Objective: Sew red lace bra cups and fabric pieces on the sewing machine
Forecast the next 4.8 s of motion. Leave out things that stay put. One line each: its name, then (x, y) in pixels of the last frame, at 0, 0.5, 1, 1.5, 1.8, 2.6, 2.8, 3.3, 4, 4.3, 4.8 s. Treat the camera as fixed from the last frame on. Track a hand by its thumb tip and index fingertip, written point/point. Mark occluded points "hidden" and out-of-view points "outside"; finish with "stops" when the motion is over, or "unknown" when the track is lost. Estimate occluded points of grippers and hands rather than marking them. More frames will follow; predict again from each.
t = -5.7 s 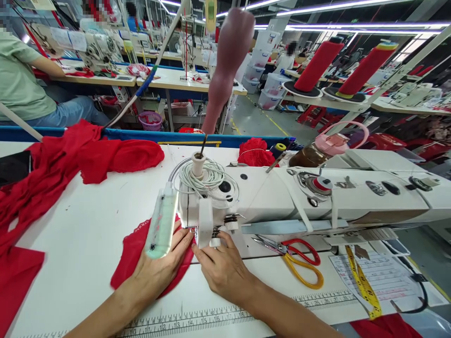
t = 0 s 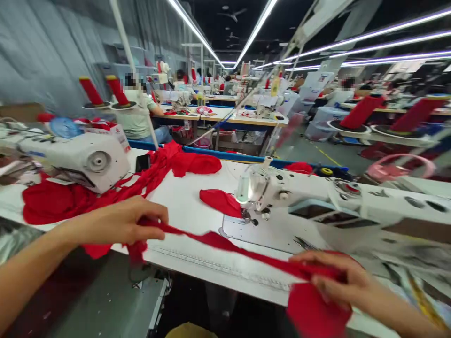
long red fabric strip: (222, 244) (237, 254) (234, 248) (242, 248) (242, 249) (230, 269) (227, 273) (228, 272) (229, 271) (230, 270) (238, 253)
left hand: (164, 254)/(157, 254) (193, 255)/(205, 243) (229, 240)/(232, 233) (221, 251)/(237, 247) (217, 251)/(238, 247) (228, 289)/(230, 274) (225, 289)/(228, 276) (225, 288)/(229, 276) (224, 285)/(229, 275) (225, 284)/(229, 273) (235, 246)/(233, 256)
right hand: (304, 275)/(291, 268) (305, 266)/(294, 252) (244, 244)/(240, 233) (255, 249)/(244, 237) (261, 243)/(250, 230) (240, 279)/(232, 269) (237, 280)/(230, 270) (239, 280)/(231, 270) (239, 278)/(232, 269) (240, 267)/(236, 257) (246, 249)/(243, 247)

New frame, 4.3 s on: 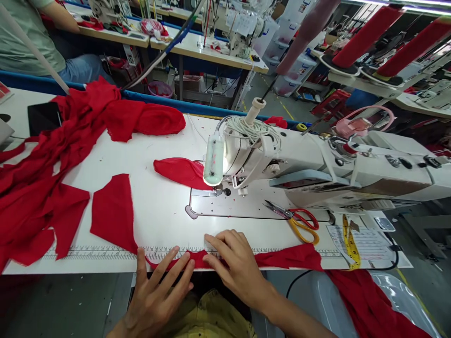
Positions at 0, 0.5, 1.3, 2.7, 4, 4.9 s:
long red fabric strip: (199, 259) (207, 245) (210, 240) (190, 237) (184, 232) (186, 212)
left hand: (192, 277)/(197, 264) (202, 239)/(200, 246) (210, 232)/(204, 240) (191, 227)/(188, 219) (180, 225)/(180, 230) (176, 200)/(176, 208)
right hand: (210, 252)/(205, 242) (216, 239)/(213, 236) (215, 245)/(214, 240) (188, 242)/(196, 241) (185, 229)/(185, 236) (306, 229)/(294, 218)

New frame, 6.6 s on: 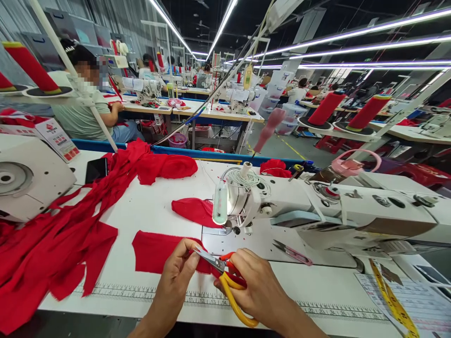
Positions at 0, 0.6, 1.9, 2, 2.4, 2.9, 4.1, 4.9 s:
long red fabric strip: (200, 257) (205, 255) (220, 257) (220, 253) (212, 250) (222, 247) (222, 249) (214, 251)
scissors with red and yellow handles: (228, 276) (236, 278) (326, 263) stops
left hand: (197, 249)/(201, 259) (202, 250)/(201, 258) (213, 246)/(212, 242) (197, 253)/(195, 231) (172, 266)/(179, 240) (232, 285)/(226, 252) (228, 277)/(224, 252) (210, 290)/(214, 258)
right hand: (216, 275)/(236, 279) (231, 277)/(244, 279) (249, 292)/(234, 274) (262, 287)/(240, 277) (298, 269)/(276, 257) (245, 258)/(232, 248) (231, 236)/(227, 239) (299, 270)/(278, 252)

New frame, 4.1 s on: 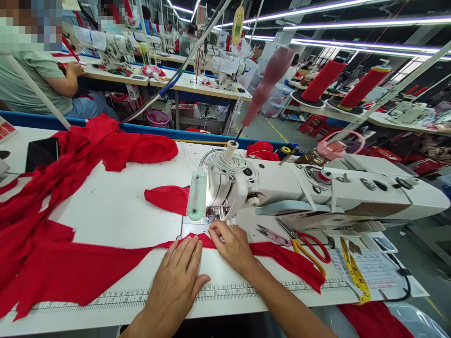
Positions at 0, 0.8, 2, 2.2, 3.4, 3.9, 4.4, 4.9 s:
long red fabric strip: (203, 241) (193, 245) hidden hidden (197, 245) (201, 247) (206, 244) (204, 245)
scissors with red and yellow handles: (302, 243) (302, 243) (316, 248) (331, 248) (340, 255) stops
pink thread snips: (273, 236) (273, 236) (301, 238) hidden hidden hidden hidden hidden
left hand: (208, 272)/(205, 245) (189, 285)/(193, 252) unknown
right hand: (213, 227)/(209, 229) (279, 256)/(260, 240) (328, 256)/(312, 241) (348, 263)/(330, 244) unknown

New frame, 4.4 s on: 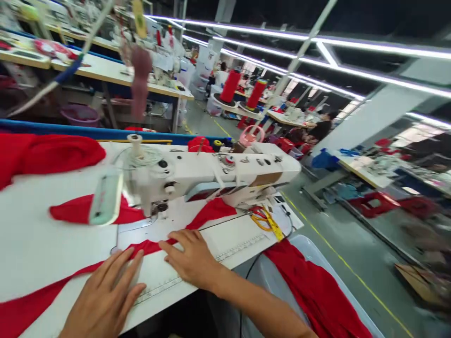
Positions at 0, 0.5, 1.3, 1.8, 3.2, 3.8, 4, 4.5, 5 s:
left hand: (142, 284)/(145, 251) (134, 276)/(140, 251) (125, 244)/(136, 243) (128, 256)/(135, 243) (104, 271)/(131, 243) (101, 275)/(132, 243) (99, 274)/(134, 242) (98, 276)/(133, 244) (95, 279)/(133, 241)
right hand: (163, 258)/(159, 243) (156, 255)/(147, 248) (151, 237)/(143, 242) (156, 254)/(144, 239) (161, 253)/(146, 238) stops

